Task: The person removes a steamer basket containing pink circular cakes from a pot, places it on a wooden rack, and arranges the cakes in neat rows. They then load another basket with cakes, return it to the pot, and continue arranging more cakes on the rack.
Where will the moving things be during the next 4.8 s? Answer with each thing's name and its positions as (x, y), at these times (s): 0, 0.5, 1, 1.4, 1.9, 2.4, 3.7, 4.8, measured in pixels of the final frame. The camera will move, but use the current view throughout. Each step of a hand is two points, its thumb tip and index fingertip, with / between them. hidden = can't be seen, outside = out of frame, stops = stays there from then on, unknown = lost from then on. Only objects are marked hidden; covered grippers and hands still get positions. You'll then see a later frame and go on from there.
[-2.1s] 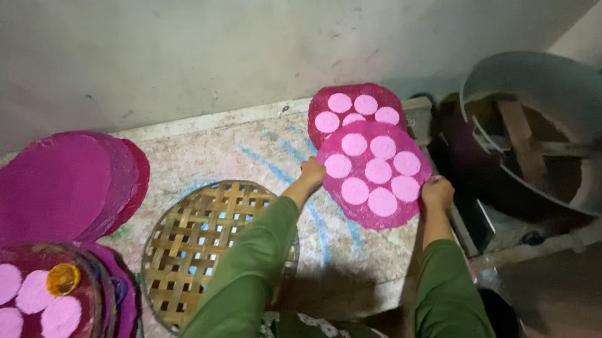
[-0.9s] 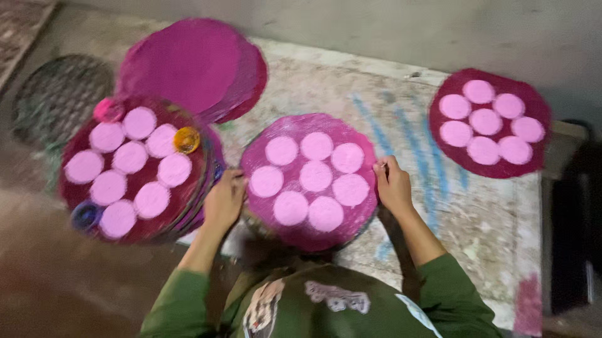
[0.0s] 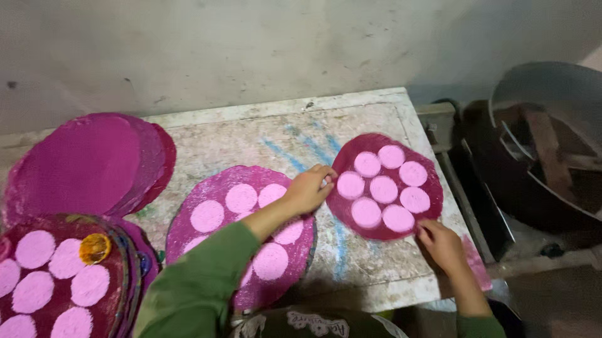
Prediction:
dark red mesh mat with eight pink cakes: (384, 187) (399, 213) (288, 188) (257, 211) (224, 182) (87, 244) (143, 255) (17, 304)
light round woven bamboo tray: (201, 312) (201, 312) (201, 312) (201, 312) outside outside hidden hidden
stack of steamer trays with cakes and green strings: (56, 286) (56, 286) (56, 286) (56, 286) (56, 286) (56, 286) (56, 286) outside
left hand: (332, 186)/(334, 177) (363, 169)/(355, 163) (210, 174)/(202, 166) (191, 241)/(176, 236) (135, 254)/(120, 237) outside (22, 279)/(27, 263) outside
right hand: (419, 228)/(418, 220) (456, 234)/(456, 237) (356, 167)/(355, 166) (319, 187)/(319, 180) (310, 163)/(308, 154) (169, 178)/(164, 172) (218, 296)/(226, 286) (148, 286)/(153, 293)

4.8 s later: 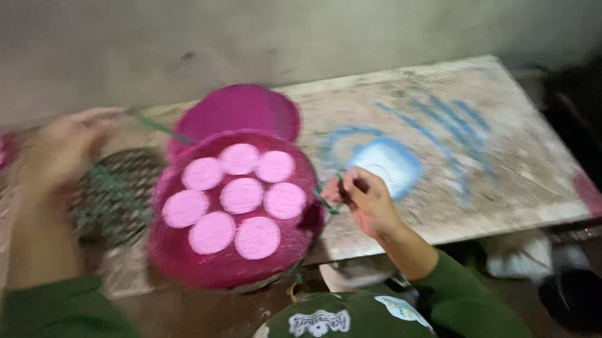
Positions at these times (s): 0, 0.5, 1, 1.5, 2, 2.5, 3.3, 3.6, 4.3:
dark red mesh mat with eight pink cakes: (240, 202) (447, 175) outside outside outside outside outside outside hidden
stack of steamer trays with cakes and green strings: (243, 230) (553, 327) outside outside outside outside outside outside hidden
left hand: (106, 130)/(106, 120) (421, 30)/(416, 30) outside outside outside outside (473, 96)/(463, 84) (470, 167)/(464, 155) outside/(548, 103)
right hand: (344, 183)/(347, 189) outside outside outside outside outside outside outside outside

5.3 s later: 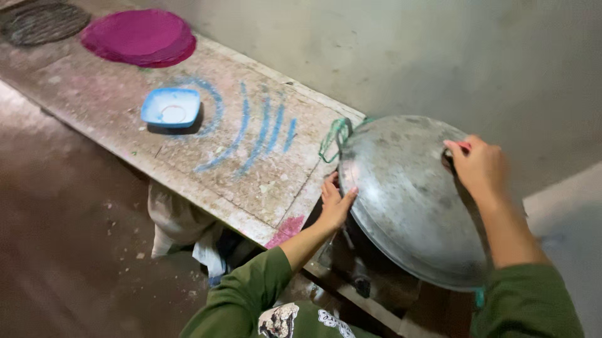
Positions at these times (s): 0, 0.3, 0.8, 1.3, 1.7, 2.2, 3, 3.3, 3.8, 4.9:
pile of empty magenta mesh mats: (138, 37) (138, 37) (138, 37) (138, 37) (153, 43) (149, 45) outside (72, 28) (84, 34) (73, 17)
dark round woven tray with green strings: (45, 23) (45, 23) (45, 23) (45, 23) (45, 23) (45, 23) (54, 32) hidden hidden hidden
left hand: (353, 188)/(334, 173) (305, 194)/(298, 183) (84, 258)/(94, 251) (25, 254)/(38, 251) outside/(3, 174) (35, 96)/(42, 94) (60, 60)/(60, 59) (39, 51)/(58, 57) (72, 41)/(88, 53) outside
right hand: (449, 144)/(465, 152) (439, 144)/(464, 130) (189, 201)/(187, 200) (143, 112)/(140, 115) (185, 55)/(201, 75) (171, 67)/(184, 79) outside (97, 59)/(115, 64) (122, 56)/(138, 65) (21, 56)/(34, 54)

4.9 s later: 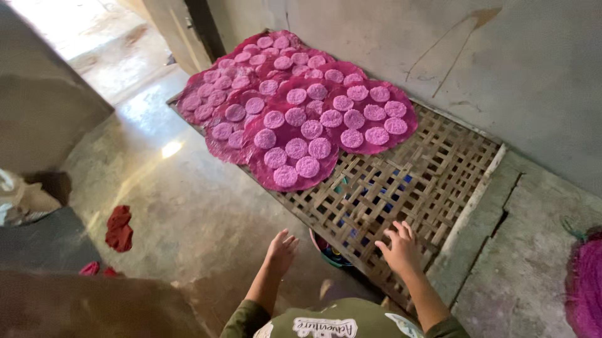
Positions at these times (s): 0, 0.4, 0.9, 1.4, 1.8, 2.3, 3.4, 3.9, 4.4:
round crimson mesh mat: (369, 116) (369, 116) (365, 120) (363, 122) (362, 129) (376, 160) stops
round pink cake: (357, 93) (357, 93) (357, 93) (375, 86) (380, 98) (400, 131) (484, 157) (486, 169) (486, 169)
round pink cake: (379, 94) (379, 94) (379, 94) (389, 95) (393, 110) (411, 147) (408, 169) (467, 181) (475, 187)
round pink cake: (342, 103) (342, 103) (342, 103) (356, 101) (358, 109) (369, 137) (366, 145) (370, 144) (374, 144)
round pink cake: (395, 109) (395, 109) (395, 109) (390, 117) (392, 132) (405, 175) (400, 189) stops
round pink cake: (374, 113) (374, 113) (374, 113) (373, 119) (373, 129) (385, 163) hidden (380, 169) (380, 169)
round pink cake: (395, 126) (395, 126) (395, 126) (374, 130) (373, 142) (381, 177) (379, 185) stops
round pink cake: (376, 136) (376, 136) (376, 136) (350, 137) (348, 147) (353, 176) (350, 184) stops
round pink cake: (354, 119) (354, 119) (354, 119) (353, 125) (353, 133) (363, 163) hidden (358, 166) (358, 166)
round pink cake: (352, 138) (352, 138) (352, 138) (331, 132) (328, 136) hidden (335, 159) stops
round pink cake: (331, 118) (331, 118) (331, 118) (341, 115) (342, 121) (353, 143) stops
left hand: (284, 226)/(297, 227) (279, 197)/(281, 188) (321, 176)/(326, 167) (341, 172)/(348, 167) (358, 147)/(362, 144) (395, 145)/(392, 140) (407, 174)/(405, 167) (378, 151)/(375, 139) (374, 145)/(374, 141)
right hand: (377, 241)/(385, 233) (362, 165)/(364, 157) (366, 169)/(365, 163) (392, 158)/(405, 157) (382, 171)/(384, 177) (411, 193)/(418, 191) (475, 158)/(500, 151) (469, 182)/(483, 182) (468, 173)/(496, 167)

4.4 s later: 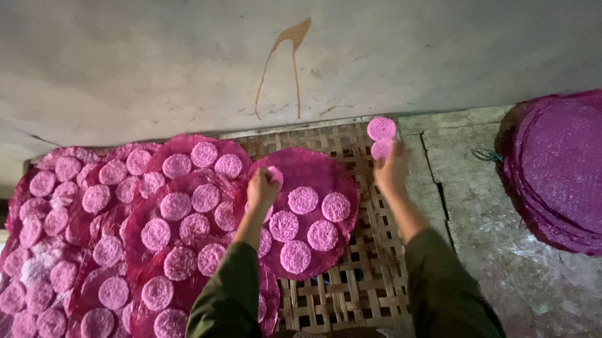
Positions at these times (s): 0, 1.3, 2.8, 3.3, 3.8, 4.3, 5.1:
round pink cake: (273, 177) (388, 169) stops
round pink cake: (336, 207) (373, 211) (393, 190) stops
round pink cake: (302, 199) (302, 199) (362, 215) (399, 212) stops
round pink cake: (322, 235) (322, 235) (322, 235) (322, 235) (362, 262) (404, 239) (403, 239)
round pink cake: (295, 256) (295, 256) (295, 256) (295, 256) (295, 256) (295, 256) (402, 269)
left hand: (275, 179)/(271, 174) (358, 211)/(357, 197) (350, 241)/(339, 217) (317, 230)/(311, 219) (358, 276)/(351, 263) (289, 249)/(276, 238) (292, 229)/(285, 212)
right hand: (376, 150)/(393, 130) (376, 213)/(373, 200) (370, 212)/(367, 203) (400, 213)/(410, 198) (372, 247)/(362, 244) (405, 236)/(411, 224) (403, 266)/(405, 250)

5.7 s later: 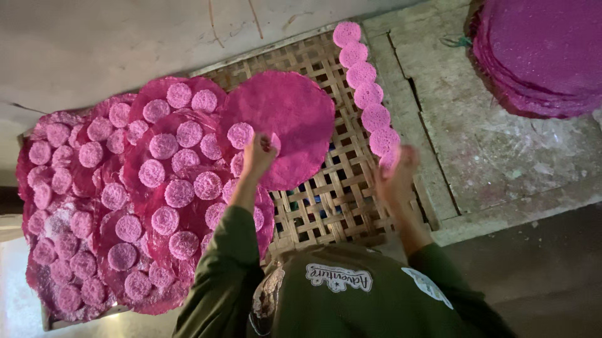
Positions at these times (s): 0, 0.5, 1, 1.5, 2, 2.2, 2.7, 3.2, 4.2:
round crimson mesh mat: (277, 130) (277, 130) (277, 130) (277, 130) (277, 130) (277, 130) (277, 130) (277, 130) (267, 137)
round pink cake: (271, 144) (386, 196) (400, 194) (393, 190) stops
round pink cake: (238, 164) (238, 164) (244, 170) (382, 225) (401, 222) (402, 219) (387, 203) stops
round pink cake: (241, 135) (241, 135) (241, 135) (241, 135) (241, 135) (241, 135) (241, 135) (269, 108) (295, 32)
left hand: (277, 149)/(270, 138) (252, 163)/(228, 151) (242, 168)/(235, 166) (365, 234)/(359, 209) (331, 216)/(330, 202) (308, 202)/(304, 190) (233, 136)/(221, 126) (271, 122)/(260, 109) (253, 163)/(244, 155)
right hand: (377, 161)/(399, 144) (389, 199)/(395, 183) (402, 199)/(416, 181) (392, 224)/(388, 218) (402, 229)/(415, 210) (410, 221)/(423, 201) (313, 161)/(309, 149) (276, 107)/(273, 110) (292, 101)/(294, 82)

